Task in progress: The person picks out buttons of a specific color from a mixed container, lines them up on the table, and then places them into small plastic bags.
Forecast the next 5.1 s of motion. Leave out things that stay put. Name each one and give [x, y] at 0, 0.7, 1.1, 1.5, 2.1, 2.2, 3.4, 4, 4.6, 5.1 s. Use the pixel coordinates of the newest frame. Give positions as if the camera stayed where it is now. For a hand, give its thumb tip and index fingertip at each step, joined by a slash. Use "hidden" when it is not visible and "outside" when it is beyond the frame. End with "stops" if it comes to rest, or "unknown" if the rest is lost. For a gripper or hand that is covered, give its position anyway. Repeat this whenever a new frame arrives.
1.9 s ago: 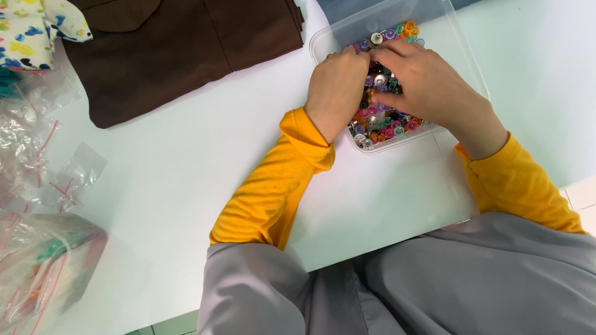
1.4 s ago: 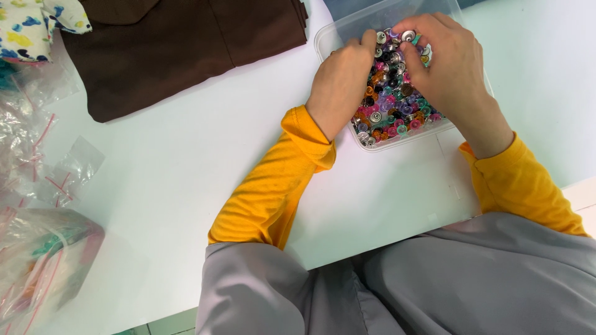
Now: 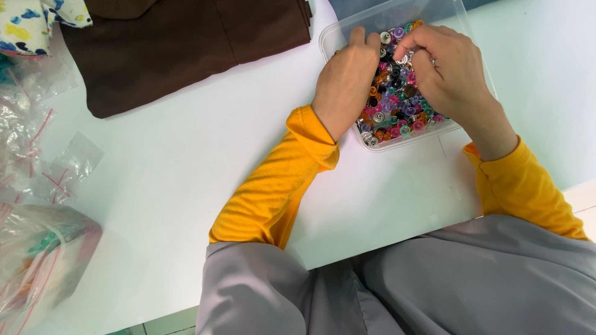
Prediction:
translucent purple button: hidden hidden hidden [406, 42] [291, 146] [274, 158] [273, 114] stops
left hand: [346, 69]/[368, 55] [377, 73]/[381, 65] [384, 107]/[384, 99] [387, 74]/[380, 75] [261, 123]/[260, 122] [246, 129]/[248, 126] [254, 135]/[251, 112] [364, 102]/[370, 77] [353, 67]/[361, 79] [358, 53]/[364, 39]
right hand: [426, 55]/[401, 58] [410, 63]/[402, 54] [407, 56]/[398, 44] [408, 51]/[399, 40] [288, 151]/[275, 147] [274, 164]/[263, 159] [283, 134]/[274, 113] [377, 70]/[369, 56] [383, 81]/[387, 77] [400, 39]/[393, 23]

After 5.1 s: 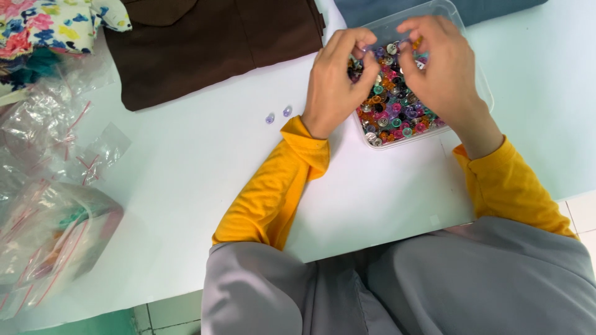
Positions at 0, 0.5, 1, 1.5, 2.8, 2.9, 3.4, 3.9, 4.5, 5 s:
translucent purple button: [365, 48] [227, 123] [215, 129] [222, 130] stops
translucent purple button: hidden [260, 128] [244, 126] stops
left hand: [367, 56]/[373, 44] [223, 129]/[224, 120] [214, 138]/[215, 127] [218, 141]/[216, 128] [341, 126]/[339, 96] [368, 106]/[373, 82] [364, 71]/[371, 84] [357, 70]/[371, 68] [374, 77]/[383, 71] [361, 66]/[364, 60]
right hand: [407, 46]/[401, 32] [260, 132]/[253, 127] [241, 130]/[240, 125] [252, 122]/[246, 109] [386, 75]/[382, 57] [404, 73]/[390, 56] [393, 65]/[381, 48] [406, 73]/[398, 63] [399, 74]/[401, 61] [398, 74]/[401, 64]

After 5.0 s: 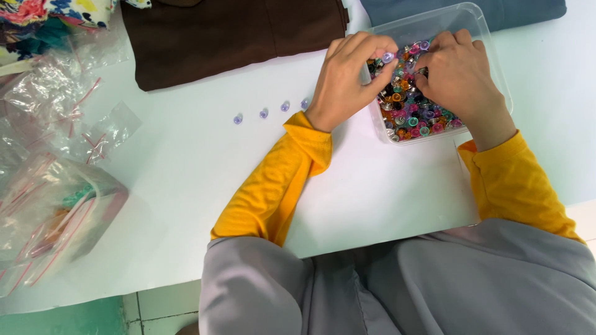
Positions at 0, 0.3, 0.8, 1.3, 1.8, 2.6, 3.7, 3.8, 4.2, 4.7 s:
translucent purple button: [387, 58] [309, 104] [286, 129] [283, 117] stops
translucent purple button: hidden hidden [309, 128] [300, 109] [303, 114] stops
translucent purple button: hidden hidden hidden hidden hidden hidden hidden hidden [436, 49] [409, 63]
left hand: [390, 61]/[394, 55] [314, 107]/[311, 103] [286, 132]/[280, 125] [284, 123]/[281, 114] [292, 120]/[287, 111] [390, 101]/[406, 86] [371, 91]/[381, 105] [369, 91]/[385, 95] [408, 60]/[421, 51] [372, 82]/[383, 69]
right hand: [415, 76]/[417, 66] [418, 63]/[425, 45] [310, 131]/[308, 128] [309, 117]/[303, 107] [340, 110]/[338, 96] [417, 102]/[409, 94] [430, 73]/[418, 64] [430, 74]/[416, 66] [436, 55]/[437, 43] [407, 72]/[403, 60]

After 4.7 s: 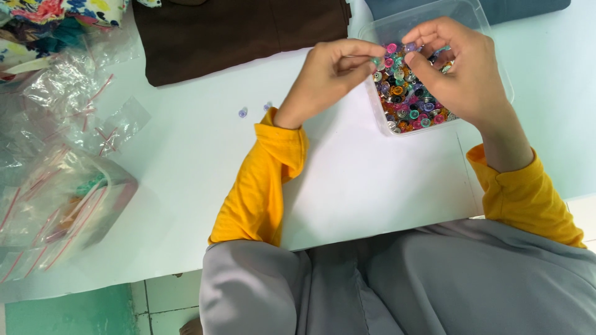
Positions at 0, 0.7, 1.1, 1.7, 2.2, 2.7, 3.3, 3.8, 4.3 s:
translucent purple button: hidden hidden [354, 73] [245, 120] [246, 124] stops
translucent purple button: [411, 47] [416, 60] [388, 63] [272, 121] stops
left hand: [374, 67]/[384, 53] [378, 75]/[388, 86] [363, 61]/[343, 78] [242, 132]/[239, 128] [243, 134]/[241, 123] [250, 115]/[251, 109] [392, 92]/[402, 111] [400, 98]/[404, 108] [426, 90]/[413, 97]
right hand: [409, 55]/[404, 43] [418, 66]/[414, 54] [387, 69]/[380, 56] [276, 125]/[262, 106] [279, 122]/[265, 105] [381, 81]/[384, 62] [442, 105]/[431, 96] [428, 114]/[427, 113] [440, 80]/[439, 73]

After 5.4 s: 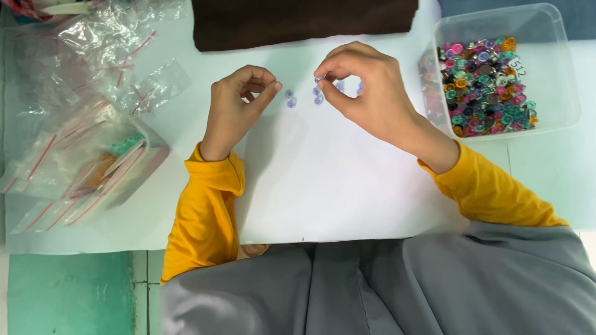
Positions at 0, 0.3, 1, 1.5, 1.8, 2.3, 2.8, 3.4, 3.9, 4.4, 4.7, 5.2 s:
small clear zip bag: [160, 86] [160, 86] [160, 86] [174, 83] [185, 80] [224, 63] [255, 78] [248, 91] [245, 81] [246, 84] [245, 83] [240, 79]
translucent purple button: [277, 85] [255, 105] [253, 108] stops
translucent purple button: [318, 80] [262, 95] [259, 101] stops
left hand: [278, 84]/[272, 87] [258, 114]/[257, 102] [238, 107]/[229, 93] [190, 97]/[188, 93] [186, 90]/[185, 86] [206, 83]/[208, 74] [276, 106]/[249, 65] [274, 103]/[236, 63] [268, 98]/[234, 58] [266, 99]/[238, 62] [272, 111]/[216, 47] [211, 102]/[208, 80]
right hand: [323, 84]/[317, 79] [265, 95]/[262, 95] [248, 91]/[244, 85] [194, 97]/[182, 88] [200, 86]/[178, 72] [244, 92]/[241, 77] [255, 79]/[252, 48] [246, 84]/[244, 51] [254, 82]/[249, 66] [256, 85]/[260, 83] [258, 79]/[258, 78] [261, 78]/[264, 76]

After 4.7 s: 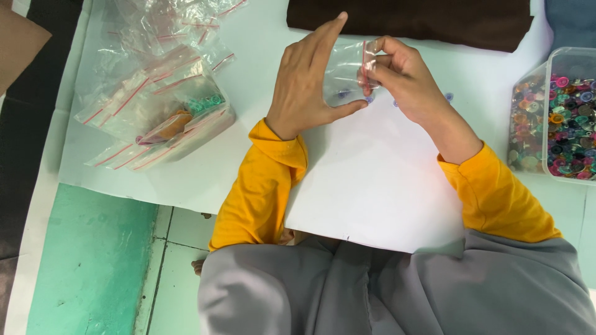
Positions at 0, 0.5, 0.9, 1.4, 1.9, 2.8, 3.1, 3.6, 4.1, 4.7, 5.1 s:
small clear zip bag: [349, 65] [340, 61] [346, 76] [337, 80] [328, 69] [324, 72] [322, 65] [336, 66] [360, 103] [322, 64] [333, 72]
translucent purple button: [371, 89] [371, 89] [371, 89] [371, 89] [371, 89] [371, 89] hidden hidden hidden [369, 86] [383, 67]
translucent purple button: [370, 98] [370, 98] [370, 98] [370, 98] [370, 98] [370, 98] [370, 98] [370, 98] [369, 97] [368, 95] [378, 73]
translucent purple button: [341, 95] [341, 95] [341, 95] [341, 95] [341, 95] [341, 95] [341, 95] [357, 71] [363, 86] [334, 107] [334, 107]
translucent purple button: [346, 91] [346, 91] [346, 91] [346, 91] [346, 91] [346, 91] [346, 91] [364, 71] [368, 84] [341, 104] [341, 104]
left hand: [371, 101]/[342, 21] [300, 78]/[310, 54] [357, 96]/[353, 48] [347, 94]/[346, 58] [340, 88]/[334, 42] [343, 92]/[333, 48] [335, 83]/[327, 44] [335, 75]/[342, 41] [354, 94]/[379, 81] [303, 53]/[341, 37] [319, 59]/[354, 49]
right hand: [365, 64]/[366, 63] [366, 64]/[372, 62] [346, 81]/[352, 75] [348, 81]/[357, 70] [356, 87]/[340, 78] [344, 87]/[339, 82] [365, 68]/[354, 48] [359, 76]/[354, 69] [377, 88]/[359, 80] [373, 100]/[361, 84] [379, 78]/[374, 72]

